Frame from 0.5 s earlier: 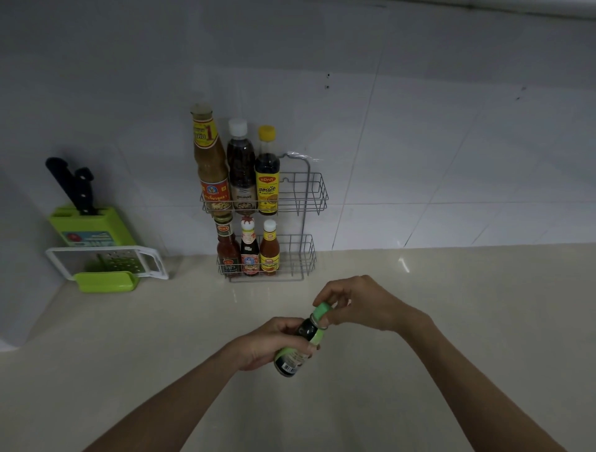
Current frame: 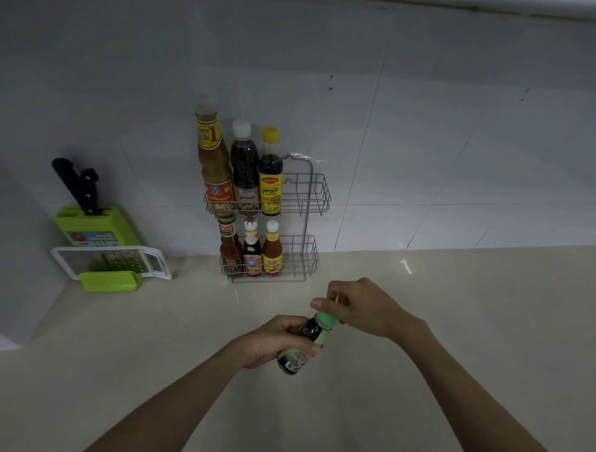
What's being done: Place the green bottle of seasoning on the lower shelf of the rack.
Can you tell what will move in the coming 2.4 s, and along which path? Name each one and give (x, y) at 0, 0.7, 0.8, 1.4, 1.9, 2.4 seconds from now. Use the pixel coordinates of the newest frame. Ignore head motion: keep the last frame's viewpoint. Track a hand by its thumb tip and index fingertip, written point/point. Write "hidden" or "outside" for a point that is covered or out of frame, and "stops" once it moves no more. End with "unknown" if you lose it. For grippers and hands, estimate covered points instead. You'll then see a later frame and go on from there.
small seasoning bottle with green cap and label: (305, 344) (305, 342) (307, 339) (303, 309) (296, 294) (298, 237)
left hand: (317, 353)/(325, 337) (317, 353)/(325, 337) (319, 350)/(325, 332) (313, 336)/(305, 301) (302, 326)/(288, 288) (270, 275)/(252, 247)
right hand: (313, 303)/(328, 303) (315, 317)/(329, 310) (315, 314)/(332, 310) (306, 296)/(308, 295) (294, 284)/(305, 274) (303, 247)/(296, 227)

